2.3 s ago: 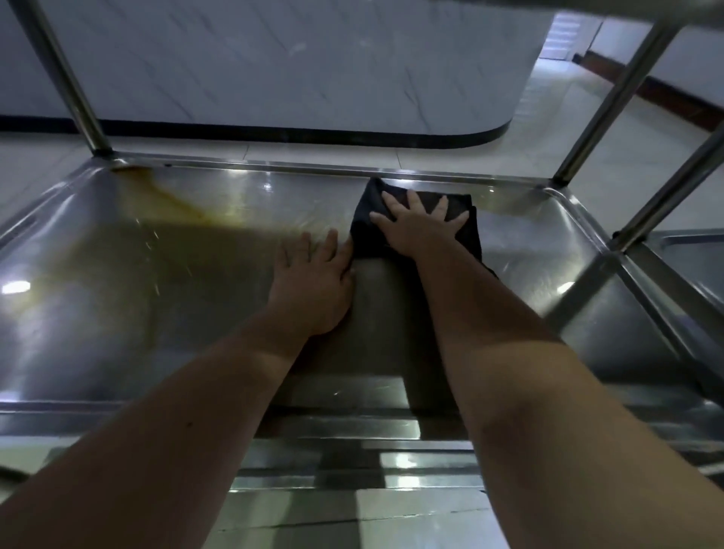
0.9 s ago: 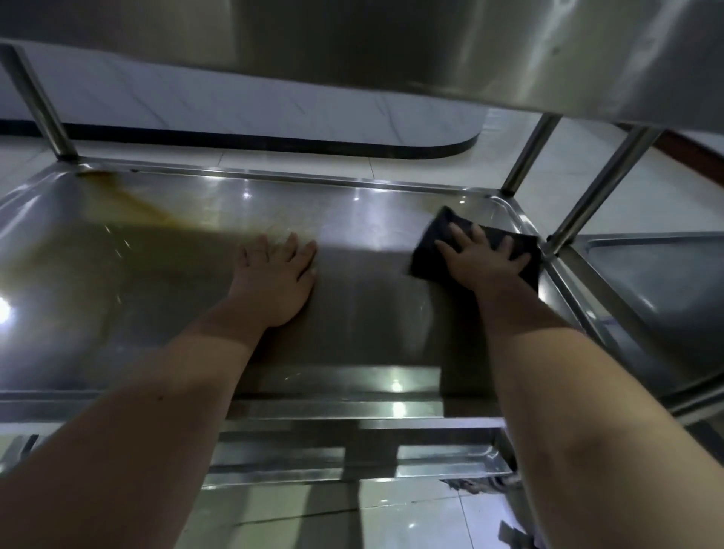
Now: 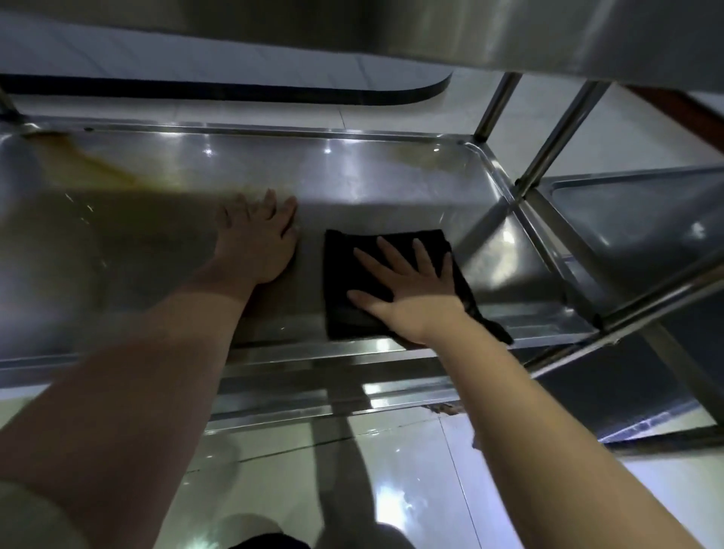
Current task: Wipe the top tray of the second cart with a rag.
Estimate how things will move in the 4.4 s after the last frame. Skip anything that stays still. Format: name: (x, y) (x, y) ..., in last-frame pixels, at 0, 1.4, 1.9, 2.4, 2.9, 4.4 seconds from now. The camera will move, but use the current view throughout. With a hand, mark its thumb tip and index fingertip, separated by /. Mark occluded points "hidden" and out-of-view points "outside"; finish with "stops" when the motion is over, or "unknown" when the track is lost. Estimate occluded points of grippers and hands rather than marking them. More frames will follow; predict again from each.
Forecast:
black rag: (396, 283) (52, 276) (206, 244) (127, 222) (78, 226) (66, 188)
left hand: (294, 224)/(289, 192) (136, 266)/(108, 222) (269, 239)/(249, 200) (192, 214)/(170, 179) (155, 216)/(131, 182) (138, 182)/(115, 154)
right hand: (355, 292)/(360, 247) (325, 260)/(342, 233) (308, 244)/(320, 216) (310, 244)/(320, 213) (295, 222)/(307, 190) (295, 222)/(310, 185)

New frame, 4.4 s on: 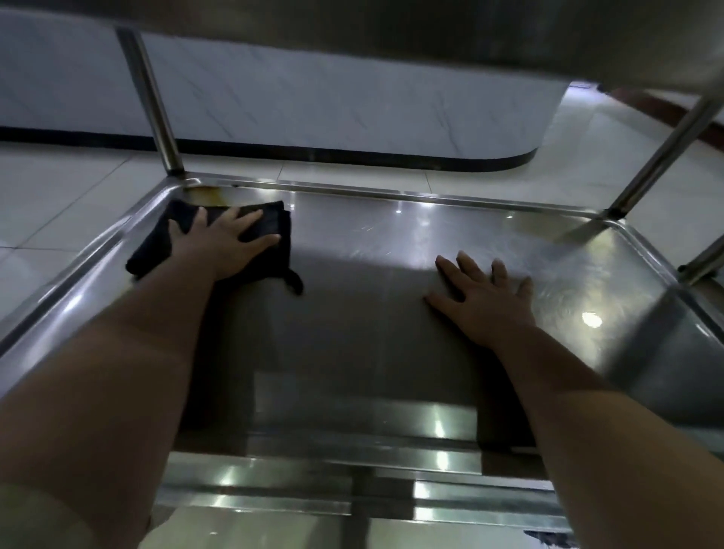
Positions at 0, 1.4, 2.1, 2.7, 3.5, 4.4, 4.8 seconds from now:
black rag: (215, 239) (169, 260) (127, 279) (29, 387) (209, 397) (29, 407) (438, 419)
left hand: (276, 238)/(258, 210) (229, 263)/(223, 228) (195, 276)/(184, 238) (110, 403)/(118, 330) (297, 409)/(267, 335) (128, 414)/(118, 342) (533, 460)/(494, 384)
right hand: (426, 293)/(441, 254) (298, 305)/(322, 260) (289, 316)/(316, 267) (295, 339)/(315, 290) (441, 389)/(450, 330) (434, 385)/(445, 330) (504, 337)/(489, 317)

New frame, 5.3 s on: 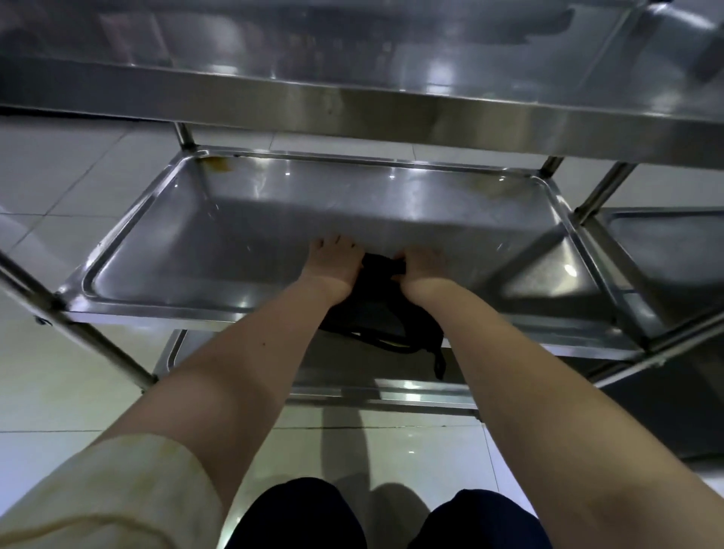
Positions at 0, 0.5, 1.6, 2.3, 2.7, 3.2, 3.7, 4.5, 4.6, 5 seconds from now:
black rag: (379, 303) (476, 336) (464, 361) (456, 319) (441, 372) (429, 308) (409, 308) (495, 363) (494, 364) (415, 360)
left hand: (358, 262)/(355, 249) (441, 316)/(442, 302) (399, 346)/(397, 324) (396, 344)/(394, 323) (390, 342)/(390, 321) (391, 341)/(385, 318) (392, 342)/(380, 319) (388, 341)/(383, 318) (378, 342)/(378, 320) (345, 343)/(346, 321)
right hand: (393, 272)/(399, 262) (516, 327)/(508, 316) (438, 373)/(440, 349) (425, 318)/(434, 299) (412, 377)/(414, 351) (407, 311)/(411, 292) (385, 311)/(388, 292) (473, 366)/(478, 344) (471, 366)/(476, 344) (387, 366)/(391, 340)

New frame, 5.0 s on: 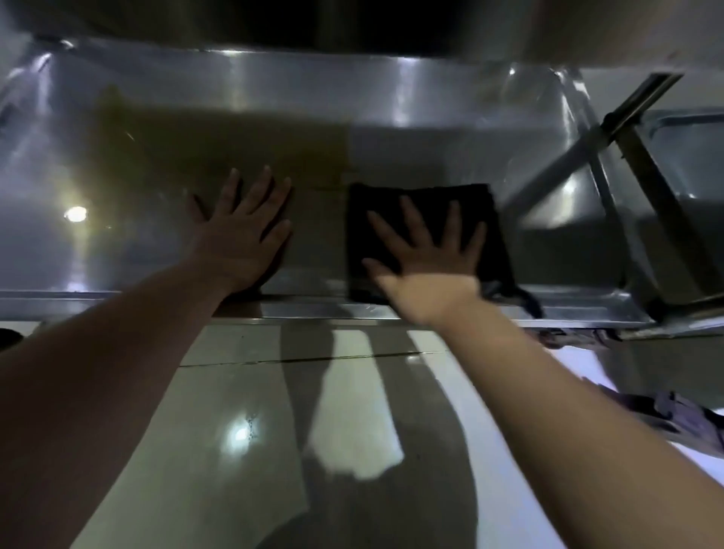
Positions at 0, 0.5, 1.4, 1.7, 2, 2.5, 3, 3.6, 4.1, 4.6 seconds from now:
black rag: (424, 243) (559, 231) (403, 183) (371, 170) (471, 160) (311, 146) (308, 150) (229, 144) (196, 166) (223, 199)
left hand: (285, 218)/(286, 175) (287, 218)/(288, 176) (265, 219)/(255, 175) (263, 219)/(252, 174) (270, 218)/(258, 174) (266, 223)/(238, 177) (327, 164)/(320, 123) (280, 162)/(266, 125) (240, 188)/(228, 142) (263, 225)/(248, 177)
right hand: (367, 257)/(376, 208) (506, 221)/(531, 190) (348, 182)/(364, 146) (323, 177)/(341, 139) (428, 161)/(453, 129) (281, 135)/(297, 108) (373, 200)/(385, 158) (351, 210)/(363, 169) stops

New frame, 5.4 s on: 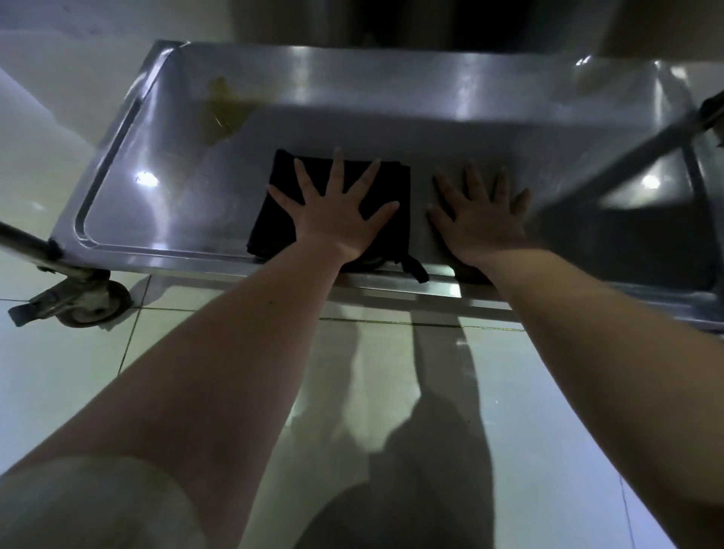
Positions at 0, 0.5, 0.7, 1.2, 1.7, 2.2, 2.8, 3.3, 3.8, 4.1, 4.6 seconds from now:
black rag: (335, 209) (353, 230) (266, 220) (327, 227) (229, 222) (117, 216) (131, 242) (187, 152) (149, 195) (172, 145) (138, 234)
left hand: (397, 204)/(375, 158) (414, 233)/(395, 184) (325, 214)/(303, 170) (382, 233)/(366, 183) (284, 216)/(265, 172) (166, 206)/(148, 169) (182, 234)/(168, 191) (231, 151)/(220, 117) (198, 187)/(186, 145) (217, 140)/(204, 108) (191, 235)/(183, 188)
right hand: (432, 204)/(441, 168) (445, 231)/(452, 193) (443, 232)/(451, 191) (435, 236)/(448, 193) (319, 212)/(318, 178) (318, 217)/(317, 180) (254, 210)/(259, 173) (253, 207)/(256, 170) (252, 211)/(256, 174) (252, 205)/(254, 169) (297, 197)/(306, 157)

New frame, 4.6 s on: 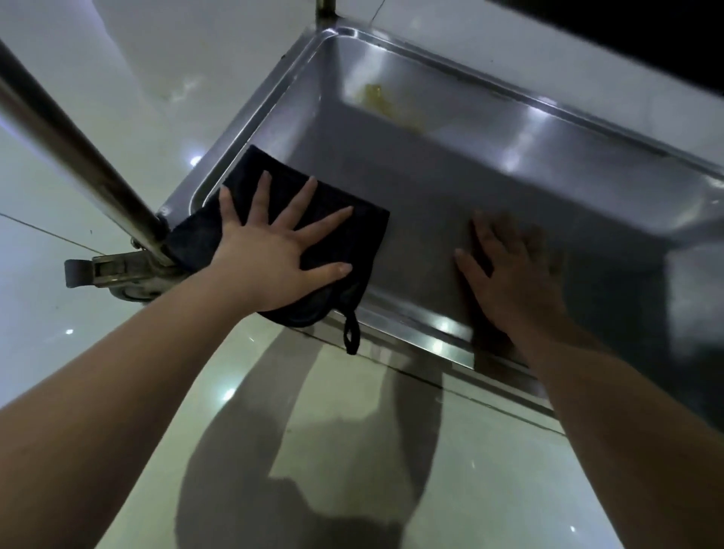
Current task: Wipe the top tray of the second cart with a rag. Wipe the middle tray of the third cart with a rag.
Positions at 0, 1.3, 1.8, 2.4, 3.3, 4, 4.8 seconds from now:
black rag: (285, 238) (403, 295) (409, 322) hidden hidden hidden hidden
left hand: (348, 262)/(347, 201) (423, 270)/(428, 223) (329, 295)/(347, 263) unknown
right hand: (457, 250)/(476, 209) (459, 281)/(464, 254) (461, 293)/(467, 277) unknown

